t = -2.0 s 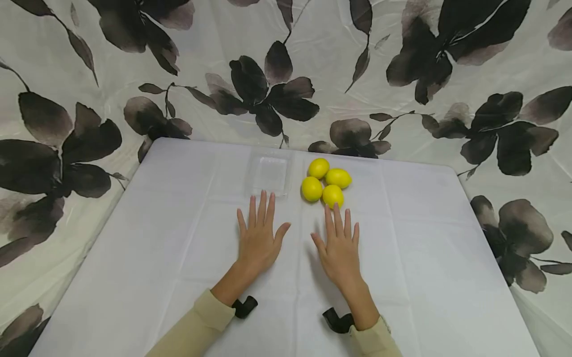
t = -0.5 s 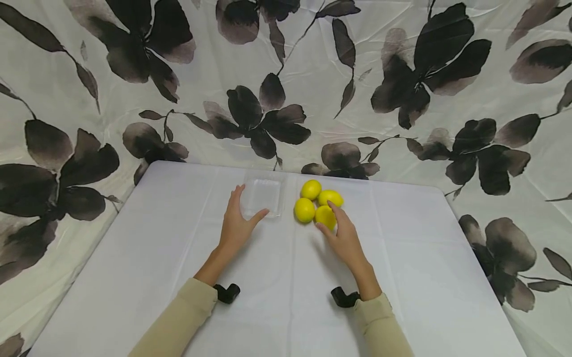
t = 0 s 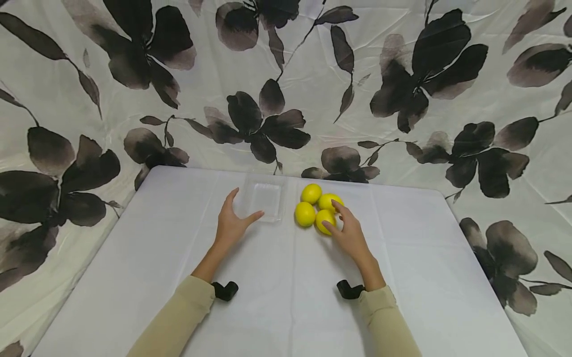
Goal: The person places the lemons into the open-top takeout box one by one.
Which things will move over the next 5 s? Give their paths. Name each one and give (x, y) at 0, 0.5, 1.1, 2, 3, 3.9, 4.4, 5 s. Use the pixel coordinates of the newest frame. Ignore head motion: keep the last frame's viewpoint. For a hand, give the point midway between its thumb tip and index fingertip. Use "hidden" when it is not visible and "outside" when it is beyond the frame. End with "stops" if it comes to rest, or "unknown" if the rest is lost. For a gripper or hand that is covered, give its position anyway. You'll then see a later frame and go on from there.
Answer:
yellow lemon: (325, 221) (326, 221) (327, 221) (322, 216) (286, 207) (260, 216) (269, 212) (269, 212)
left hand: (243, 198) (241, 199) (242, 203) (244, 209) (246, 215) stops
right hand: (318, 211) (318, 210) (316, 214) (313, 210) (275, 202) (253, 213) (260, 209) (284, 203)

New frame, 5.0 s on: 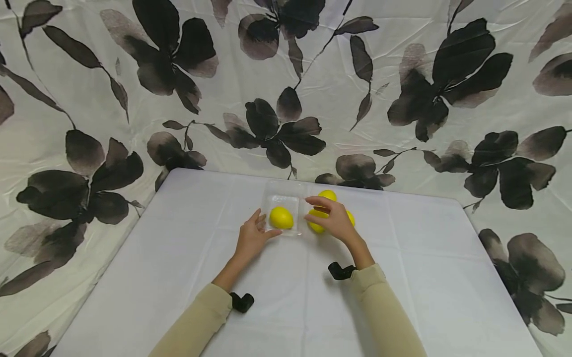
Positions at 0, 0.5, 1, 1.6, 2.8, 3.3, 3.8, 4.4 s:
yellow lemon: (349, 219) (349, 219) (349, 219) (341, 220) (326, 203) (297, 196) (289, 198) (283, 203)
right hand: (298, 208) (318, 205) (331, 210) (329, 213) (315, 197) (285, 190) (276, 193) (274, 196)

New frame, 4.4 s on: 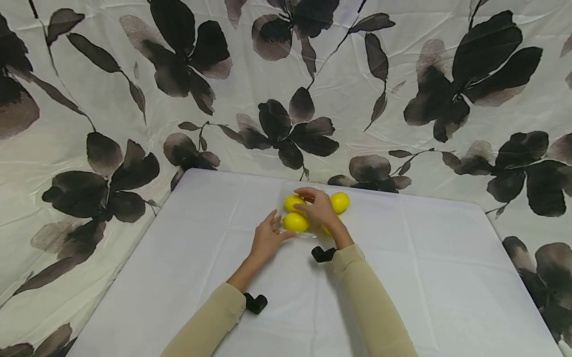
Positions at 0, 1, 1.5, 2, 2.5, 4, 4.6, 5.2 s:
yellow lemon: (326, 229) (326, 229) (326, 229) (327, 227) (333, 222) (306, 222) stops
right hand: (286, 197) (314, 200) (320, 207) (315, 216) (322, 212) (298, 210) (295, 213) (306, 204)

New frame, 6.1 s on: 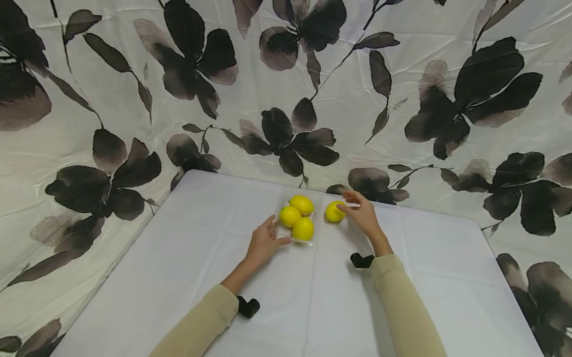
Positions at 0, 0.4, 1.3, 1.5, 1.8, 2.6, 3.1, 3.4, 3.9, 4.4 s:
yellow lemon: (335, 211) (336, 213) (334, 209) (328, 207) (318, 209) (308, 210) stops
right hand: (331, 199) (327, 203) (326, 202) (320, 200) (309, 202) (305, 200) (299, 201) (299, 204) (299, 209) (304, 207)

